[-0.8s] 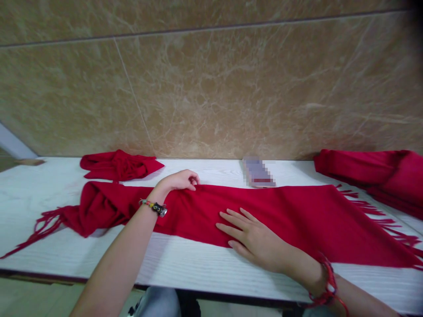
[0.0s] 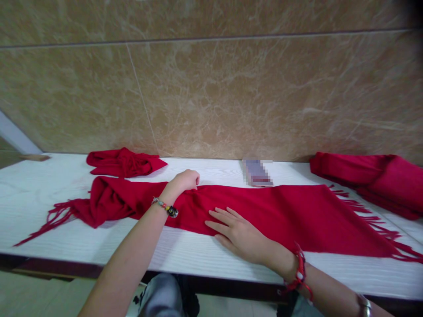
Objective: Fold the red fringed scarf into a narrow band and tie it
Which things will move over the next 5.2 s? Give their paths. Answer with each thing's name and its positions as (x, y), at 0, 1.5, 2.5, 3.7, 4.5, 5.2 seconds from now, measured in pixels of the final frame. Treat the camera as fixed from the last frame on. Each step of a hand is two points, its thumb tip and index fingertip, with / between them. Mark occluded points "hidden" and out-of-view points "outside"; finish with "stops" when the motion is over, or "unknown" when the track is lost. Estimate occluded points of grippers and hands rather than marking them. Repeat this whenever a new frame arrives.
red fringed scarf: (211, 204) (211, 206) (210, 206) (212, 206) (219, 202) (236, 206)
left hand: (193, 188)/(197, 187) (185, 221)/(191, 220) (186, 219)/(193, 223) (199, 217)/(199, 218) (212, 220)/(214, 202) (238, 223)/(234, 202)
right hand: (216, 236)/(204, 224) (218, 233)/(220, 234) (217, 235)/(214, 230) (217, 241)/(209, 234) (221, 230)/(216, 211) (241, 220)/(241, 198)

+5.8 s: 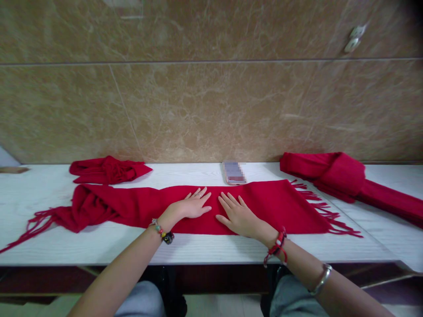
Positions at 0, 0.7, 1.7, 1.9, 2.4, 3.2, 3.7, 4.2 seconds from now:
red fringed scarf: (213, 204) (211, 207) (214, 208) (214, 208) (208, 207) (193, 202) (198, 191) (265, 186)
left hand: (212, 208)/(211, 194) (206, 208)/(207, 195) (208, 208)/(201, 190) (209, 208)/(202, 190) (199, 205)/(194, 189) (193, 189)/(194, 189) (198, 177)/(198, 178) (264, 153)/(265, 155)
right hand: (216, 217)/(218, 198) (217, 217)/(218, 198) (227, 203)/(232, 191) (226, 202)/(230, 190) (219, 209)/(220, 195) (192, 231)/(192, 234) (197, 213)/(197, 216) (326, 192)/(304, 190)

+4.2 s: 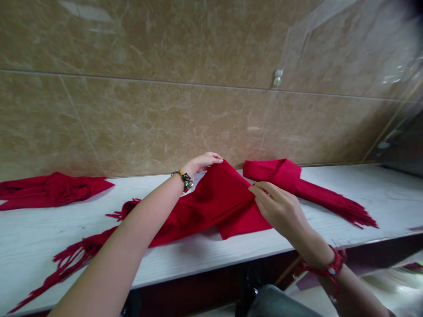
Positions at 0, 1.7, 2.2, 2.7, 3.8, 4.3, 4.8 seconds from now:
red fringed scarf: (221, 194) (194, 207) (181, 219) (180, 219) (183, 214) (188, 215) (180, 220)
left hand: (222, 163)/(224, 165) (145, 236)/(149, 200) (95, 211)/(103, 202) unknown
right hand: (258, 194)/(247, 194) (188, 226)/(182, 213) (198, 222)/(190, 220) (197, 226)/(185, 220) (191, 233)/(182, 228) (192, 236)/(184, 230) (193, 234)/(185, 231)

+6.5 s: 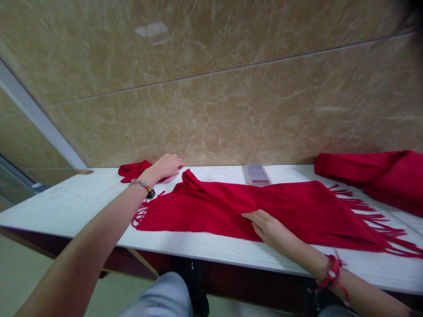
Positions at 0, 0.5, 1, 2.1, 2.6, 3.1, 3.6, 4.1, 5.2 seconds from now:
red fringed scarf: (248, 202) (250, 207) (250, 207) (253, 205) (250, 213) (239, 207) (233, 204) (237, 212) (235, 210)
left hand: (177, 169)/(180, 170) (195, 185)/(204, 179) (194, 185)/(200, 180) (172, 197)/(182, 198) (250, 204)/(249, 203) (289, 233)/(289, 213) (266, 206)/(277, 207) (276, 221)/(286, 220) (279, 218)/(286, 222)
right hand: (253, 222)/(240, 216) (256, 223)/(248, 223) (255, 224)/(245, 220) (253, 223)/(246, 219) (343, 214)/(333, 203) (372, 227)/(345, 218) (379, 230)/(355, 221) (374, 232)/(354, 225) (378, 230)/(358, 231)

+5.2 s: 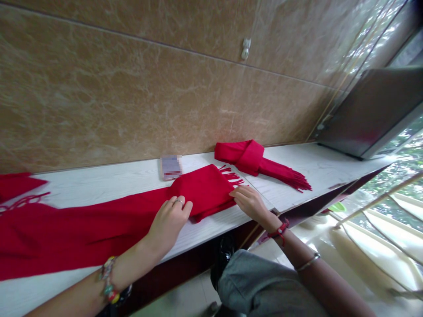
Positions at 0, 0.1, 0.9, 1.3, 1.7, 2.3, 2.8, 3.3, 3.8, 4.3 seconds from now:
red fringed scarf: (132, 218) (131, 218) (122, 209) (121, 218) stops
left hand: (178, 210)/(187, 210) (179, 209)/(188, 210) (179, 217)/(188, 197) (194, 204)/(189, 187) (193, 208)/(182, 189) (193, 207)/(189, 188) (200, 207)/(201, 189) (201, 206)/(201, 189) (201, 208)/(200, 189) (202, 212)/(199, 188)
right hand: (236, 195)/(229, 198) (236, 194)/(230, 198) (236, 183)/(228, 185) (196, 184)/(193, 175) (207, 179)/(208, 171) (209, 178)/(205, 174) (207, 170)/(204, 170) (202, 167)/(201, 168) (205, 169)/(205, 169) (210, 166)/(204, 164)

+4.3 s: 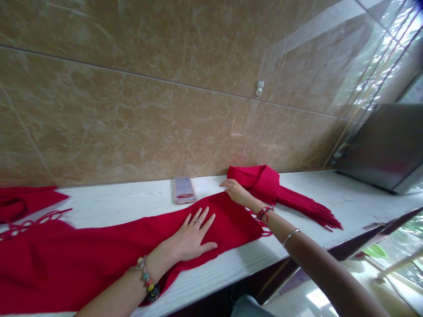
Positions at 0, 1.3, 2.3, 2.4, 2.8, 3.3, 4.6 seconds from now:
red fringed scarf: (132, 242) (142, 241) (147, 240) (149, 241) (153, 241) (156, 244) (153, 249)
left hand: (217, 246)/(214, 216) (167, 269)/(179, 258) (138, 285)/(152, 271) (134, 293)/(151, 274) (134, 280)/(128, 277) (115, 273)/(124, 259) (5, 307)/(44, 284)
right hand: (225, 191)/(218, 188) (205, 258)/(202, 258) (200, 256)/(199, 260) (199, 260)/(197, 262) (193, 254)/(193, 259) (185, 263)/(185, 266) (173, 265)/(170, 270)

